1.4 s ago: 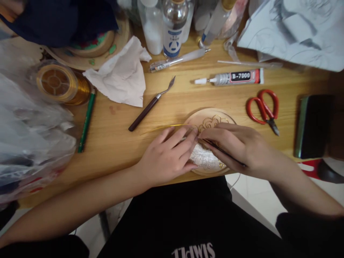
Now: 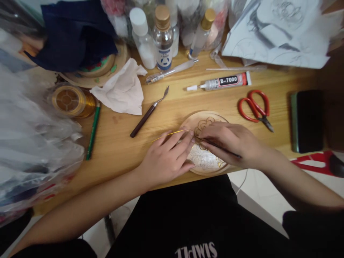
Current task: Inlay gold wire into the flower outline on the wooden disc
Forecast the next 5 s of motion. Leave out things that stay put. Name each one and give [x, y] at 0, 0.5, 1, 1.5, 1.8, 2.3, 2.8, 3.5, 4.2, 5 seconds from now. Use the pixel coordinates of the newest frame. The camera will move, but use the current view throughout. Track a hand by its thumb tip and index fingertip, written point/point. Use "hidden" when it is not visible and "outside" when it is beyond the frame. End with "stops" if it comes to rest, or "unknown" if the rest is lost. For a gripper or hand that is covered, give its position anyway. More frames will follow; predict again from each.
black tweezers: [219, 147] [249, 139] [248, 139] [223, 147] [220, 145] [218, 145] [215, 145] [217, 144] stops
thin gold wire strand: [175, 132] [175, 131] [176, 130] [176, 130] [174, 130] [172, 132] [172, 133] [171, 134] [170, 136] [169, 137]
right hand: [203, 147]/[197, 141] [233, 130]/[244, 125] [229, 133]/[238, 125] [206, 145]/[206, 142] [205, 144]/[204, 142] [204, 145]/[203, 143] [209, 145]/[204, 144] stops

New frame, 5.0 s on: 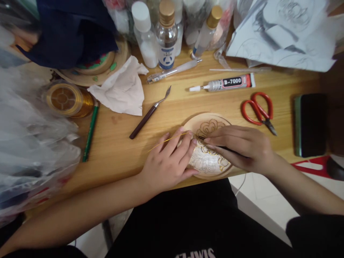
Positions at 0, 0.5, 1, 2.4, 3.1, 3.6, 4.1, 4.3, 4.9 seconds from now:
black tweezers: [221, 147] [221, 148] [223, 149] [241, 139] [245, 166] [246, 171] [232, 158] [231, 156] [229, 155]
round wooden disc with flower outline: [207, 145] [207, 145] [207, 145] [207, 145] [200, 159] [203, 162] [199, 160] stops
thin gold wire strand: [170, 139] [171, 135] [172, 134] hidden hidden hidden [201, 129] [199, 126] [198, 124]
left hand: [197, 169]/[195, 142] [198, 168]/[195, 141] [198, 168]/[195, 141] [197, 169]/[194, 149] [169, 158]/[162, 138] [213, 173]/[203, 144] [218, 172]/[197, 140] [222, 174]/[197, 141] [223, 174]/[197, 141]
right hand: [212, 147]/[206, 148] [210, 146]/[207, 146] [211, 147]/[206, 148] [224, 139]/[221, 136] [233, 160]/[229, 152] [228, 163]/[234, 154] [217, 154]/[216, 150] [216, 152]/[215, 149] [214, 151]/[213, 148]

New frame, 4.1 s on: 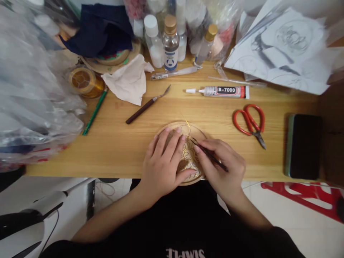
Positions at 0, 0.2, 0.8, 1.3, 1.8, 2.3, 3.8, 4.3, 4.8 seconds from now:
black tweezers: [210, 155] [209, 153] [208, 152] [208, 151] [208, 149] [208, 148] [214, 154] [213, 155] [211, 157]
thin gold wire strand: [188, 125] [187, 123] [187, 121] [183, 120] [183, 134] [169, 135] [186, 136] [184, 136] [179, 136]
left hand: [197, 168]/[185, 136] [200, 171]/[184, 137] [201, 172]/[184, 137] [198, 172]/[185, 137] [196, 172]/[184, 137] [195, 168]/[183, 137] [202, 179]/[189, 146] stops

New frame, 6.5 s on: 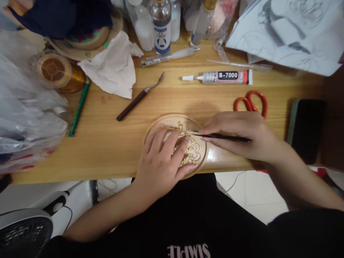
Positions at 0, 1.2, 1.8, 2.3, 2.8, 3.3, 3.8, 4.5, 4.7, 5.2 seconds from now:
black tweezers: [221, 137] [215, 164] [211, 162] [211, 159] [211, 157] [211, 157] [211, 158] [214, 157] [210, 157] [211, 156]
left hand: [193, 161]/[187, 139] [185, 171]/[184, 153] [189, 172]/[185, 152] stops
right hand: [206, 141]/[198, 141] [201, 165]/[201, 161] [198, 160]/[196, 158] [196, 157]/[193, 155] [195, 157]/[192, 153] [196, 157]/[192, 156] [196, 158]/[192, 155] [199, 157]/[195, 154] stops

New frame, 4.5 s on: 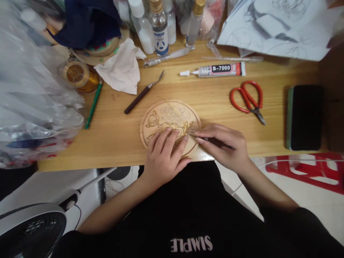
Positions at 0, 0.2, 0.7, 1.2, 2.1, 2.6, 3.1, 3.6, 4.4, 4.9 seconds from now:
black tweezers: [212, 141] [209, 141] [210, 141] [236, 123] [227, 120] stops
red-handled scissors: [248, 101] [248, 101] [248, 101] [248, 101] [253, 105] [250, 107] [237, 121] [210, 150] [199, 146] [206, 143]
left hand: [192, 158]/[186, 138] [193, 159]/[186, 138] [192, 157]/[186, 138] [189, 156]/[186, 139] [186, 164]/[186, 137] stops
right hand: [198, 141]/[194, 137] [196, 142]/[191, 137] [197, 142]/[193, 136] [225, 119]/[221, 113] [261, 120]/[256, 101] [243, 109]/[248, 104] unknown

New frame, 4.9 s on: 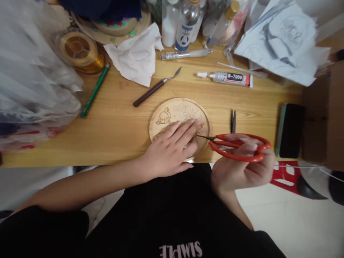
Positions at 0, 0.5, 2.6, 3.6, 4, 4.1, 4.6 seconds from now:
red-handled scissors: [235, 146] [223, 152] [237, 128] [220, 126] [221, 124] [220, 124] [230, 134]
left hand: [190, 164]/[194, 142] [192, 161]/[196, 139] [201, 159]/[197, 137] [202, 146]/[198, 124] [203, 146]/[197, 125] stops
right hand: [249, 139]/[239, 143] [217, 152]/[221, 150] [214, 136]/[211, 130] [204, 115]/[205, 120] [206, 114]/[208, 119] [206, 114]/[207, 118] [214, 118]/[216, 132]

